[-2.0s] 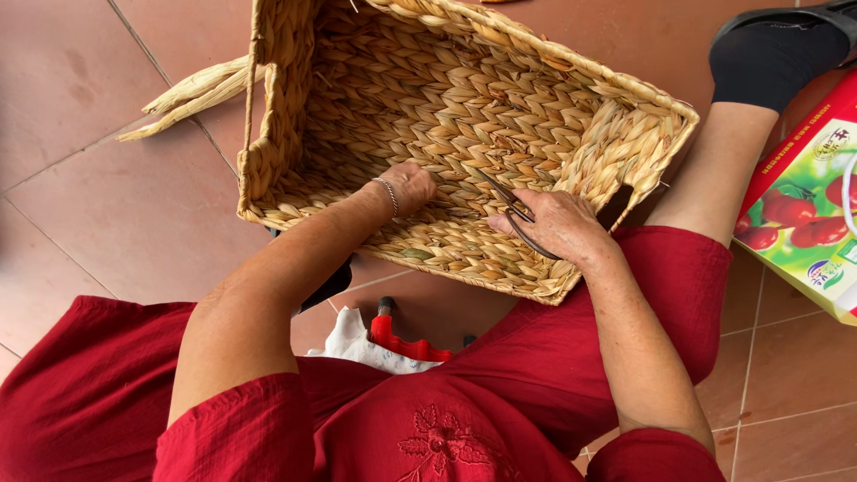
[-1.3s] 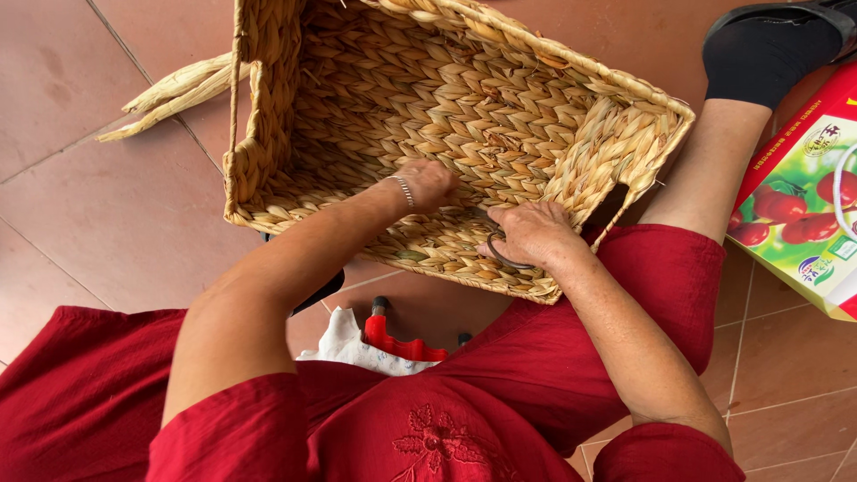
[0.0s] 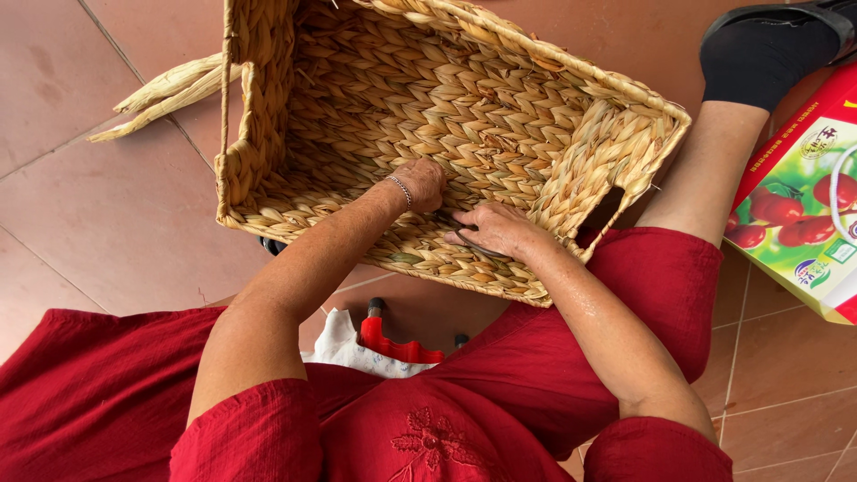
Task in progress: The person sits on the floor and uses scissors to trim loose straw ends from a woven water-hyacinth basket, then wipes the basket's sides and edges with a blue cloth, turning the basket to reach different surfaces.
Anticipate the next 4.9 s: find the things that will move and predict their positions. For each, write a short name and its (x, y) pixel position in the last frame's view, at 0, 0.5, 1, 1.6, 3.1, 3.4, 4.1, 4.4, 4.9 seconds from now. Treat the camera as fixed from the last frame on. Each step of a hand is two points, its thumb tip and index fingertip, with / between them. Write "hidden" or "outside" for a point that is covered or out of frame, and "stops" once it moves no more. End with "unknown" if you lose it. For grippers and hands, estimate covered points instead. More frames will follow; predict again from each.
woven water-hyacinth basket: (442, 143) (432, 138) (430, 132) stops
metal scissors: (462, 230) (455, 226) (455, 223) (488, 204) (488, 89) (475, 55) (449, 19) (449, 21) (440, 16)
left hand: (433, 198)/(431, 196) (438, 201)/(436, 199) (441, 197)/(439, 190) (436, 58)/(434, 43) (285, 86)/(252, 66) (383, 1)/outside outside outside outside
right hand: (444, 239)/(455, 217) (442, 237)/(451, 216) (438, 232)/(445, 215) (465, 205)/(474, 172) (469, 94)/(484, 48) (456, 70)/(458, 42) (419, 29)/(432, 4) (419, 27)/(424, 6) (413, 18)/(423, 18)

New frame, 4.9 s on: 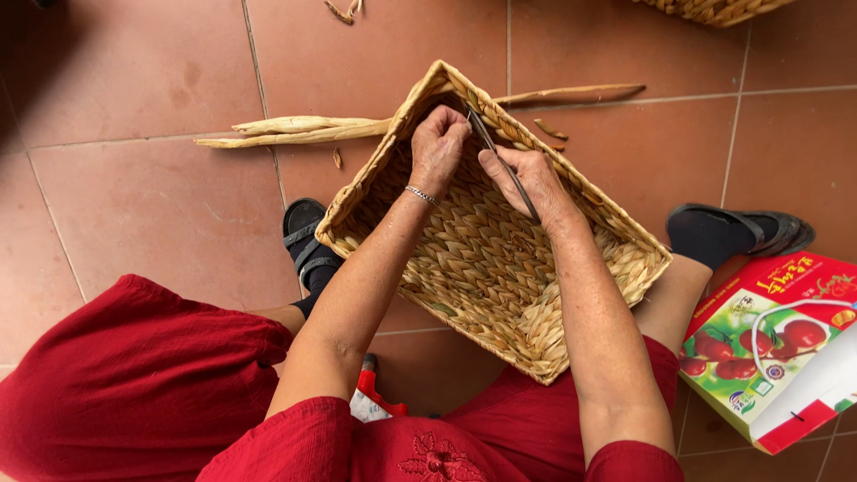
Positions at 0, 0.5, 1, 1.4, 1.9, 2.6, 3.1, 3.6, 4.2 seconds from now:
woven water-hyacinth basket: (485, 230) (485, 230) (485, 230) (485, 230) (485, 230) (476, 243) (491, 264) (540, 290) (440, 217)
metal scissors: (498, 158) (502, 153) (629, 312) (678, 344) (660, 349) (662, 406) (639, 386) outside (588, 408)
left hand: (466, 123)/(465, 127) (457, 132)/(458, 137) (324, 102)/(336, 119) (337, 126)/(338, 127) (516, 302)/(517, 278) (513, 340)/(541, 290) (520, 353)/(553, 302) (508, 303)/(548, 248) (316, 185)/(336, 143)
right hand: (482, 154)/(482, 154) (488, 143)/(479, 147) (596, 298)/(601, 277) (644, 308)/(658, 302) (627, 318)/(621, 307) (579, 367)/(654, 345) (579, 346)/(637, 325) (703, 385)/(732, 370) (561, 380)/(582, 378)

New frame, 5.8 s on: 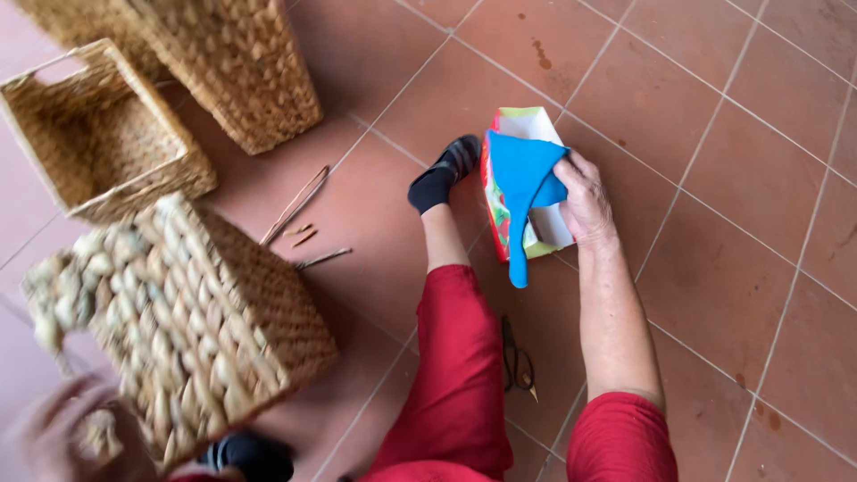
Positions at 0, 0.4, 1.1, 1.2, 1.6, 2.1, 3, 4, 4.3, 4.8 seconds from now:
woven water-hyacinth basket: hidden (114, 336) (114, 336) (114, 336) (114, 336) (114, 336) (114, 336) (114, 336) (171, 287) (188, 295)
blue cloth: (525, 181) (398, 235) (425, 307) (404, 326) (353, 350) (294, 352) (323, 309) (302, 254) (287, 318) (209, 229)
right hand: (559, 156)/(544, 145) (494, 190)/(459, 181) (464, 275)/(444, 268) (444, 337)/(423, 301) (390, 353)/(342, 326) (350, 395)/(309, 366) (342, 363)/(324, 322) (260, 328)/(224, 280) (251, 337)/(197, 343) (196, 229)/(161, 231)

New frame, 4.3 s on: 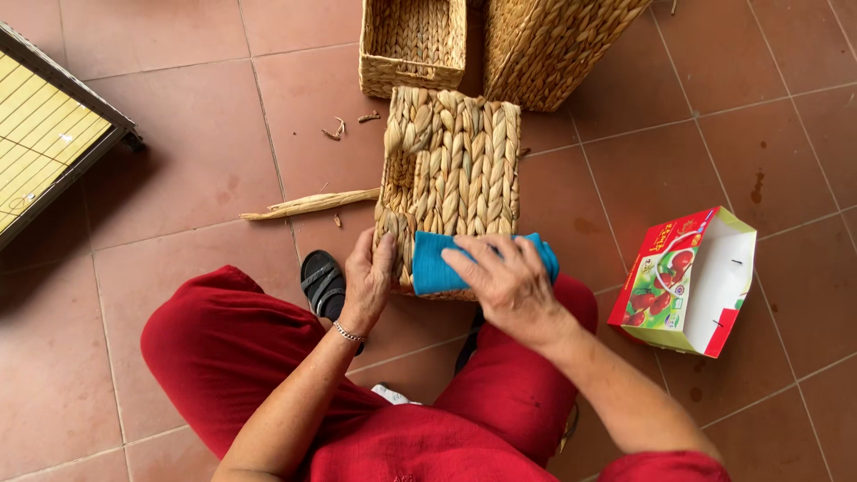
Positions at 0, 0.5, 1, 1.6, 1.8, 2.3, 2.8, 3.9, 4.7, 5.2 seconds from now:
woven water-hyacinth basket: (449, 187) (451, 201) (462, 214) (447, 250) (438, 260) (451, 240) (454, 221) (447, 242) (433, 262) (429, 313)
blue cloth: (469, 262) (458, 155) (520, 167) (446, 266) (476, 129) (436, 313) (427, 324) (433, 131) (521, 177) (533, 227)
left hand: (390, 235)/(395, 225) (385, 241)/(400, 237) (426, 254)/(429, 264) (366, 295)/(378, 313) (360, 307)/(368, 328) (365, 291)/(375, 311) (358, 277)/(376, 295) (369, 270)/(391, 284) (349, 313)/(356, 334) (356, 207)/(391, 228)
right hand: (474, 264)/(450, 242) (482, 157)/(464, 143) (542, 172)/(538, 152) (467, 255)/(459, 243) (496, 140)/(487, 128) (459, 313)/(445, 292) (445, 316)/(433, 295) (450, 134)/(447, 130) (525, 187)/(536, 164) (536, 212)/(522, 201)

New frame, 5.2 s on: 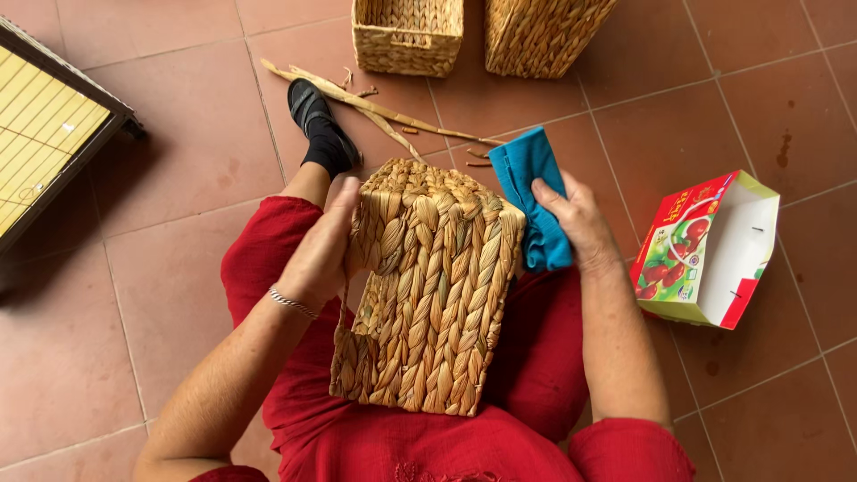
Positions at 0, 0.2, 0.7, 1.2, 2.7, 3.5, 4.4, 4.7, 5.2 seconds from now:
woven water-hyacinth basket: (428, 288) (437, 280) (483, 182) (483, 178) (467, 213) (474, 189) stops
metal scissors: hidden hidden hidden hidden hidden (574, 378) (454, 262) (444, 250) (439, 247)
blue cloth: (533, 194) (550, 196) (509, 254) (420, 269) (487, 171) stops
left hand: (348, 181)/(387, 203) (379, 177)/(404, 206) (387, 232)/(388, 252) (392, 238)/(397, 252) (407, 239)/(411, 224) (384, 233)/(382, 230) (400, 221)/(393, 224) stops
right hand: (537, 179)/(523, 169) (555, 185)/(536, 178) (509, 245)/(510, 242) (431, 289)/(413, 266) (535, 206)/(545, 175) (547, 384)/(565, 390) (456, 256)/(409, 272) (445, 243)/(410, 270) (438, 242)/(405, 269)

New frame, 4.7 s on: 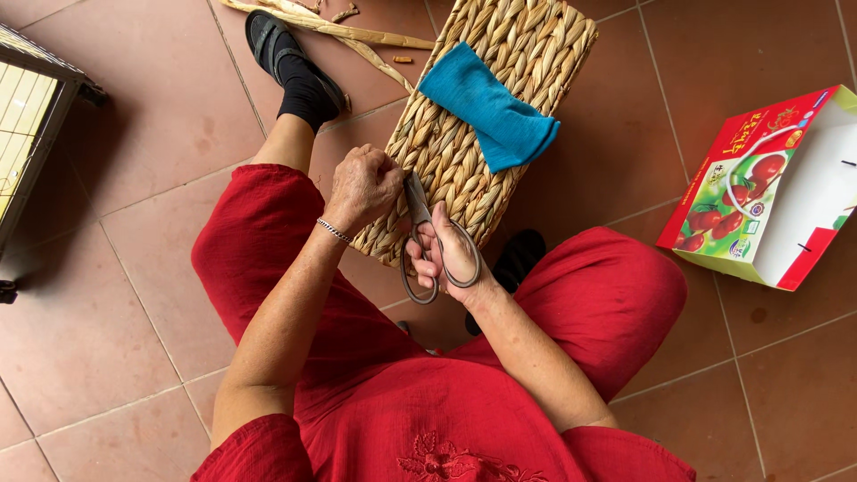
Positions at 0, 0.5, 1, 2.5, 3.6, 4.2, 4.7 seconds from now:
woven water-hyacinth basket: (473, 127) (473, 127) (473, 127) (478, 128) (467, 144) stops
metal scissors: (428, 234) (422, 231) (551, 194) (566, 204) (566, 204) (574, 226) (582, 214)
blue cloth: (489, 107) (489, 107) (489, 107) (441, 165) (493, 45) (518, 65) (518, 65)
left hand: (397, 170)/(389, 174) (394, 169)/(387, 174) (334, 157)/(334, 136) (378, 194)/(386, 209) (383, 195)/(375, 173) (460, 202)/(461, 195) (456, 201)/(449, 194)
right hand: (444, 202)/(407, 233) (436, 200)/(402, 232) (537, 185)/(523, 176) (478, 171)/(473, 163) (505, 89)/(523, 32) (573, 230)/(588, 224) (567, 215)/(589, 216)

